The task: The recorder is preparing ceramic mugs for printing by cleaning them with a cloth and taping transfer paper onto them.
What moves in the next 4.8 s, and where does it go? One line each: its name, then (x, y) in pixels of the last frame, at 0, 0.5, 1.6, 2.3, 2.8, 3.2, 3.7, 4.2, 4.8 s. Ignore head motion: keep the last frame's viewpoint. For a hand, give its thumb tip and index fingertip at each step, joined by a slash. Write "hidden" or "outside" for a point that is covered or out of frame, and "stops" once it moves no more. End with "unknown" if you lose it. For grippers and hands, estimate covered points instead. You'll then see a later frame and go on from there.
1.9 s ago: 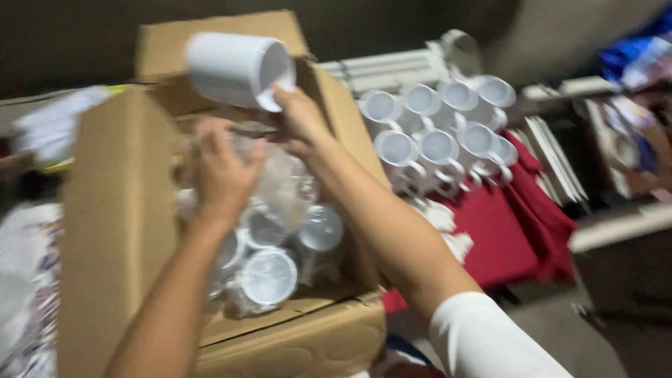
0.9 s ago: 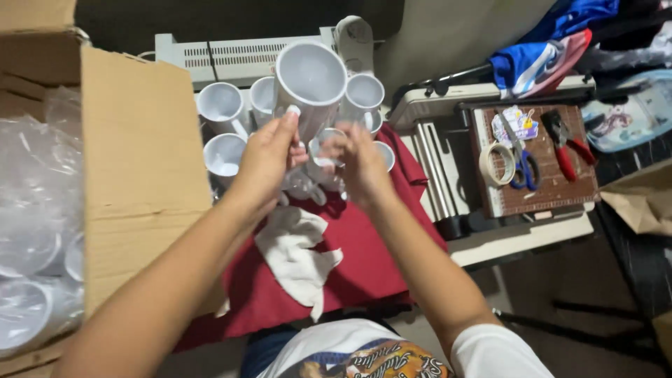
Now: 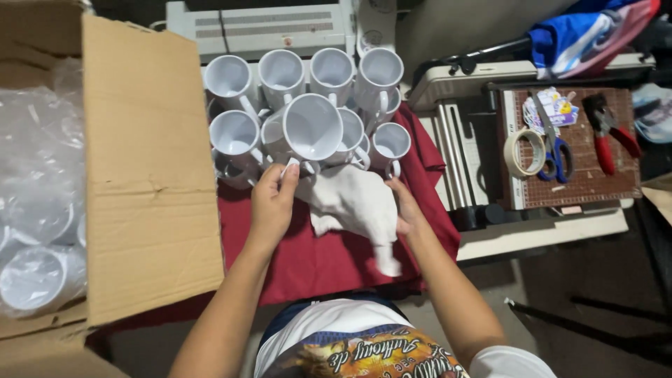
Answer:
white ceramic mug: (310, 130) (331, 149) (337, 178) (337, 177) (337, 188) (337, 181) (332, 177) (316, 175) (279, 141)
white cleaning cloth: (355, 208) (398, 195) (410, 191) (331, 241) (416, 204) (341, 245) (330, 246) (384, 211) (362, 224)
left hand: (295, 168)/(294, 181) (326, 186)/(319, 191) (320, 185)/(300, 163) (316, 172)/(289, 147) (308, 175)/(288, 154) (294, 185)/(281, 142) (321, 188)/(279, 147) (319, 177)/(287, 155) (246, 139)/(281, 123)
right hand: (384, 178)/(367, 182) (435, 170)/(398, 161) (335, 239)/(327, 182) (410, 179)/(335, 159) (356, 245)/(320, 185) (408, 179)/(339, 168) (409, 170)/(332, 158) (355, 214)/(317, 181) (401, 179)/(365, 161)

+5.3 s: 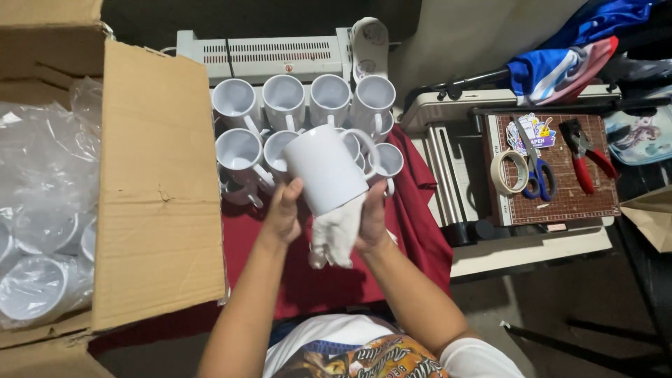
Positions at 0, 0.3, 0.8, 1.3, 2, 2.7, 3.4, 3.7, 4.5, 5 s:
white ceramic mug: (324, 168) (318, 177) (329, 186) (339, 184) (317, 166) (343, 176) (334, 188) (351, 202) (354, 223) (325, 190)
white cleaning cloth: (336, 233) (381, 196) (397, 204) (361, 244) (345, 198) (389, 181) (371, 183) (385, 184) (375, 175) (383, 186)
left hand: (297, 180)/(312, 158) (322, 182)/(300, 157) (298, 194)/(305, 169) (299, 179)/(315, 167) (309, 185)/(288, 162) (327, 187)/(311, 158) (348, 200)/(310, 164) (354, 246)/(327, 167) (342, 259)/(348, 187) (308, 189)/(321, 177)
right hand: (384, 184)/(328, 177) (328, 228)/(316, 193) (364, 219)/(328, 196) (379, 200)/(345, 182) (339, 218)/(344, 202) (356, 164)/(364, 142) (358, 169)/(341, 164) (363, 169)/(347, 163) (361, 174)/(355, 168) (347, 200)/(343, 163)

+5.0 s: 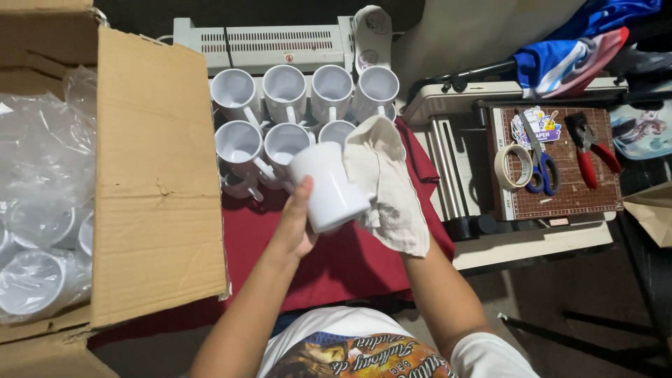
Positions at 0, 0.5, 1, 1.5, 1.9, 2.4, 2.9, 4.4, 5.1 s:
white ceramic mug: (327, 187) (303, 175) (337, 182) (336, 179) (337, 185) (287, 173) (334, 183) (363, 214) (365, 211)
white cleaning cloth: (386, 184) (345, 194) (334, 254) (331, 243) (354, 237) (318, 239) (313, 256) stops
roll of masking tape: (513, 166) (513, 166) (513, 166) (513, 166) (513, 166) (513, 166) (513, 166) (513, 166) (520, 153)
left hand: (310, 185)/(323, 173) (276, 169)/(313, 162) (328, 195)/(328, 166) (326, 180)/(315, 150) (347, 205)/(304, 164) (241, 175)/(282, 154) (296, 179)/(336, 168) (346, 216)/(338, 217) (348, 215)/(337, 202)
right hand: (349, 197)/(346, 159) (360, 199)/(349, 181) (406, 187)/(337, 173) (378, 202)/(339, 182) (391, 166)/(351, 167) (321, 217)/(311, 223) (348, 231)/(380, 158) (366, 239)/(365, 184) (486, 179)/(506, 167)

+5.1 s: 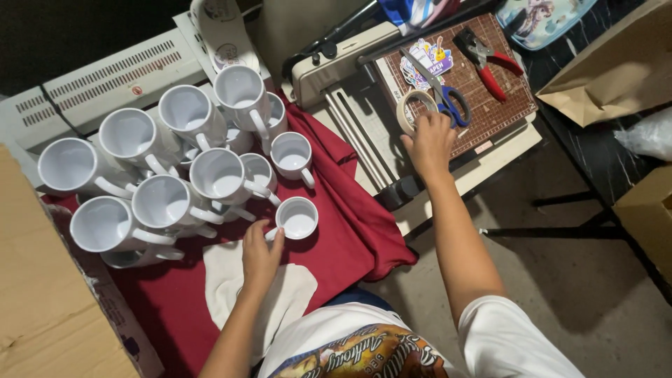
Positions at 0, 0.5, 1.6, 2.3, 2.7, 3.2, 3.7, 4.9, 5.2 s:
roll of masking tape: (417, 111) (307, 181) (283, 230) (306, 232) (364, 212) (350, 203) (281, 221) (265, 236) (264, 233)
blue-handled scissors: (442, 93) (442, 93) (442, 93) (442, 93) (446, 98) (462, 84) (366, 185) (338, 189) (336, 171)
left hand: (280, 230)/(265, 219) (322, 212)/(307, 182) (298, 222)/(294, 207) (307, 220)/(302, 205) (356, 201)/(352, 185) (339, 191)/(338, 175) (283, 204)/(279, 187) (276, 218)/(272, 196) (271, 217)/(267, 196)
right hand: (405, 139)/(418, 121) (340, 180)/(332, 167) (299, 212)/(301, 208) (346, 147)/(355, 138) (450, 120)/(463, 108) (464, 112)/(476, 93) (394, 218)/(390, 179) (370, 212)/(358, 175) (330, 190)/(328, 170)

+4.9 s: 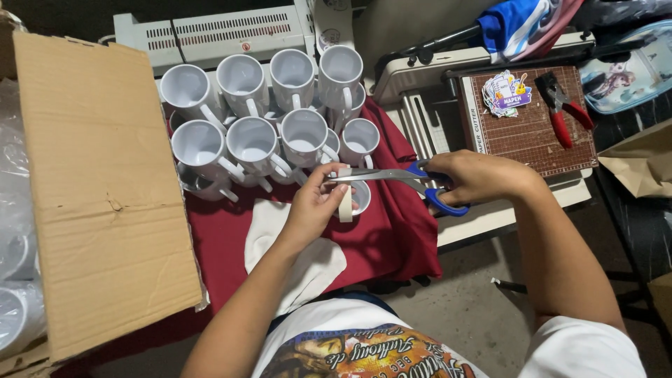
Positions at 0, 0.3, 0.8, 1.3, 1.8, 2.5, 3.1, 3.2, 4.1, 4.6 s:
roll of masking tape: (344, 196) (342, 195) (345, 200) (340, 195) (339, 196) (344, 195) (344, 198) (337, 193) (327, 182) (328, 188)
blue-handled scissors: (410, 177) (417, 159) (366, 153) (384, 157) (408, 178) (405, 176) (408, 178) (422, 169) (387, 161) (360, 163)
left hand: (345, 189)/(346, 169) (339, 187)/(339, 169) (347, 193)/(347, 171) (338, 188)/(339, 168) (335, 189)/(337, 168) (341, 191)/(343, 171) (343, 195)/(345, 173) (335, 192)/(336, 170) (328, 183)/(321, 156) (330, 187)/(323, 163)
right hand: (432, 208)/(425, 172) (402, 177)/(402, 159) (348, 175)/(353, 162) (369, 191)/(379, 159) (421, 219)/(431, 178) (423, 202)/(429, 176) (426, 224)/(428, 175) (435, 215)/(430, 170) (370, 166)/(381, 161) (366, 183)/(367, 167)

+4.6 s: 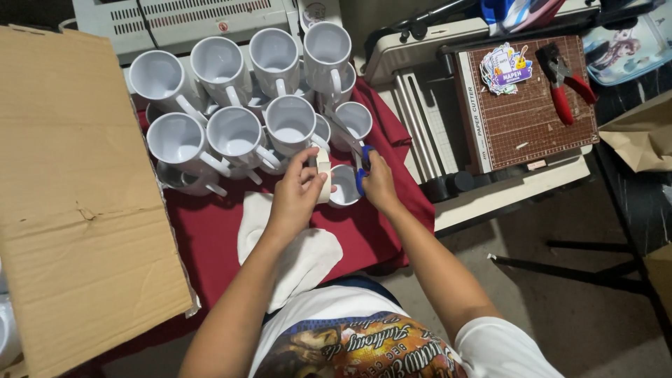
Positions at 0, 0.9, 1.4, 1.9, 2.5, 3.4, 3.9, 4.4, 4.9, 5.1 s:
roll of masking tape: (322, 176) (334, 179) (330, 180) (328, 181) (329, 186) (336, 186) stops
blue-handled scissors: (356, 149) (362, 145) (353, 137) (357, 141) (359, 133) (398, 173) (398, 172) (399, 173) (404, 167) (433, 153)
left hand: (324, 176)/(317, 150) (337, 178)/(331, 150) (337, 179)/(328, 150) (333, 178)/(329, 153) (330, 179)/(330, 159) (334, 183)/(338, 166) stops
right hand: (363, 169)/(364, 152) (344, 167)/(347, 148) (335, 165)/(341, 148) (337, 163)/(340, 148) (345, 162)/(363, 139) (410, 217)/(429, 181) (408, 216)/(429, 183) (426, 192)/(431, 181) (416, 214)/(424, 167) (450, 179)/(446, 150)

